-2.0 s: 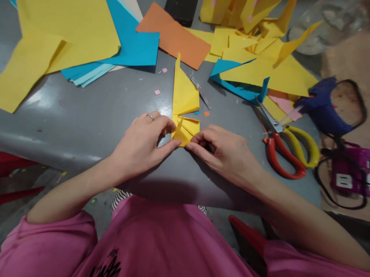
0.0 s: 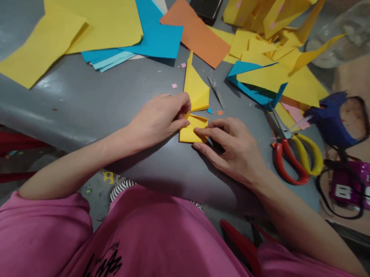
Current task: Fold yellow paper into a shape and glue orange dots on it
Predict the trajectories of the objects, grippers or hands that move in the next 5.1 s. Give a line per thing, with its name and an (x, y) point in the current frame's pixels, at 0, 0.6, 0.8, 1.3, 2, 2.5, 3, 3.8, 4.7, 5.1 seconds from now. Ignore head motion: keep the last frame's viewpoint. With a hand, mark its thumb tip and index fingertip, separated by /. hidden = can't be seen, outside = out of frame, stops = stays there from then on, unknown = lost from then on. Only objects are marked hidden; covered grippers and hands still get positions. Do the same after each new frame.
folded yellow paper glasses: (195, 106) (196, 109) (196, 109) (195, 110) (197, 109) (195, 105) (209, 124) (212, 112) (217, 94) (220, 110)
left hand: (188, 119)/(188, 115) (185, 119)/(189, 113) (185, 117)/(190, 113) (184, 135)/(185, 139) (188, 139)/(184, 138) (186, 140)/(181, 139) (214, 120)/(209, 115) (263, 94)/(252, 97) (215, 86)/(207, 86) (219, 101)/(216, 92)
right hand: (195, 143)/(193, 132) (192, 146)/(186, 139) (192, 145)/(186, 140) (193, 148)/(185, 139) (193, 156)/(189, 144) (200, 150)/(199, 140) (230, 126)/(221, 129) (254, 106)/(245, 114) (258, 97)/(249, 98) (251, 111)/(246, 78)

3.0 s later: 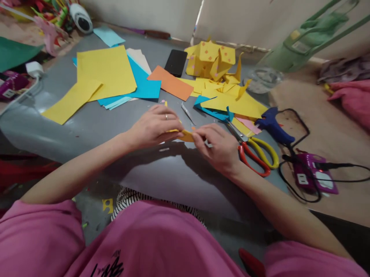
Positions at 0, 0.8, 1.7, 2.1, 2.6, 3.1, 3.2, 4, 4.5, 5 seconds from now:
folded yellow paper glasses: (182, 135) (183, 128) (184, 117) (187, 127) (186, 124) (184, 125) (183, 125) (181, 122) (183, 119) (177, 128)
left hand: (182, 133)/(181, 130) (208, 116)/(205, 117) (181, 113)/(178, 113) (185, 121)/(183, 116) (182, 121)/(180, 119) (179, 117)/(177, 118) (178, 118)/(177, 119) (163, 108)/(167, 104) (160, 109)/(159, 108) (152, 135)/(149, 136)
right hand: (193, 135)/(190, 138) (204, 123)/(204, 128) (205, 117)/(205, 118) (202, 125)/(200, 107) (205, 123)/(206, 113) (202, 126)/(203, 124) (201, 128)/(203, 129) (203, 128)/(203, 131) (210, 122)/(206, 122) (205, 122)/(200, 124)

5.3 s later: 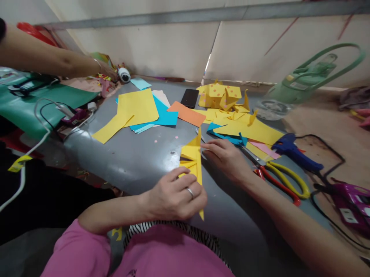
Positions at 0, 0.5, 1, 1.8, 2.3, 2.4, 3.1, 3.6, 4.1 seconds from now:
left hand: (201, 188)/(200, 193) (200, 184)/(198, 185) (189, 182)/(188, 175) (187, 174)/(185, 175) (186, 174)/(187, 172) (186, 173)/(187, 173) (189, 176)/(194, 175) (193, 185)/(192, 176) (189, 175)/(189, 171)
right hand: (206, 150)/(199, 148) (208, 183)/(202, 178) (204, 183)/(201, 183) (201, 177)/(201, 181) (202, 173)/(205, 178) (203, 171)/(204, 177) (201, 168)/(205, 171) (202, 170)/(201, 169) (202, 176)/(205, 172)

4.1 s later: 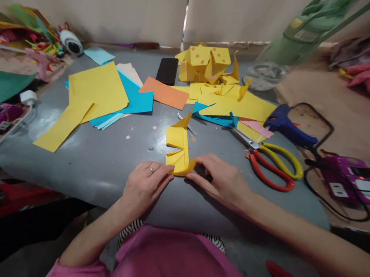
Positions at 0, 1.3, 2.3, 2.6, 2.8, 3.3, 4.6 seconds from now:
folded yellow paper glasses: (180, 150) (178, 148) (176, 147) (176, 148) (175, 147) (168, 137) (183, 139)
left hand: (172, 174)/(173, 169) (173, 170)/(172, 171) (185, 192)/(181, 170) (185, 195)/(180, 171) (181, 186)/(180, 170) (163, 154)/(165, 156) (162, 131)/(165, 130)
right hand: (188, 173)/(191, 166) (188, 168)/(195, 169) (188, 169)/(191, 170) (188, 172)/(190, 170) (188, 174)/(187, 170) (182, 160)/(181, 145) (179, 127)/(179, 131)

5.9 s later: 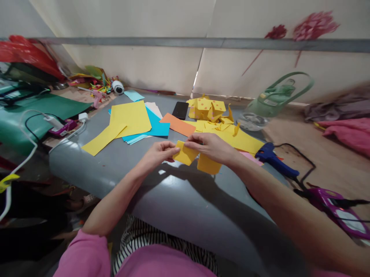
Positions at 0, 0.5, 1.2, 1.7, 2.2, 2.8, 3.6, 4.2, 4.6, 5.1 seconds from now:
folded yellow paper glasses: (195, 156) (190, 140) (193, 146) (191, 148) (190, 148) (189, 145) (195, 152) (197, 145) (195, 150) (190, 161)
left hand: (182, 144)/(179, 149) (175, 137)/(171, 138) (176, 135)/(176, 140) (175, 137)/(175, 143) (175, 138)/(174, 143) (175, 135)/(175, 138) (181, 140)/(176, 144) (179, 141)/(177, 144) (180, 144)/(181, 140) (174, 149)/(175, 150)
right hand: (187, 139)/(188, 144) (210, 135)/(207, 137) (207, 141)/(206, 142) (207, 142)/(205, 144) (206, 142)/(206, 144) (205, 140)/(204, 142) (212, 148)/(209, 152) (214, 145)/(210, 146) (210, 152)/(207, 147) (206, 159)/(209, 161)

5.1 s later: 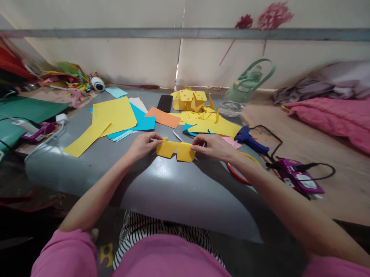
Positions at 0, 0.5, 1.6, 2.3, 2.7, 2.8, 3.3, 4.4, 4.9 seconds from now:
folded yellow paper glasses: (176, 149) (175, 146) (173, 140) (173, 138) (169, 138) stops
orange paper strip: (163, 117) (163, 117) (163, 115) (163, 103) (181, 163) (177, 153) (187, 155) (180, 157) (181, 157)
left hand: (161, 140)/(162, 142) (159, 138)/(160, 140) (158, 131)/(162, 130) (163, 132)/(162, 118) (176, 173)/(182, 168) (175, 172)/(180, 171) (177, 179)/(180, 169) (170, 175)/(168, 179) (171, 174)/(167, 177)
right hand: (191, 146)/(194, 148) (190, 146)/(190, 143) (174, 117)/(176, 113) (173, 112)/(173, 111) (189, 172)/(187, 170) (194, 176)/(193, 160) (199, 176)/(196, 179) (187, 176)/(191, 181) (188, 177)/(191, 182)

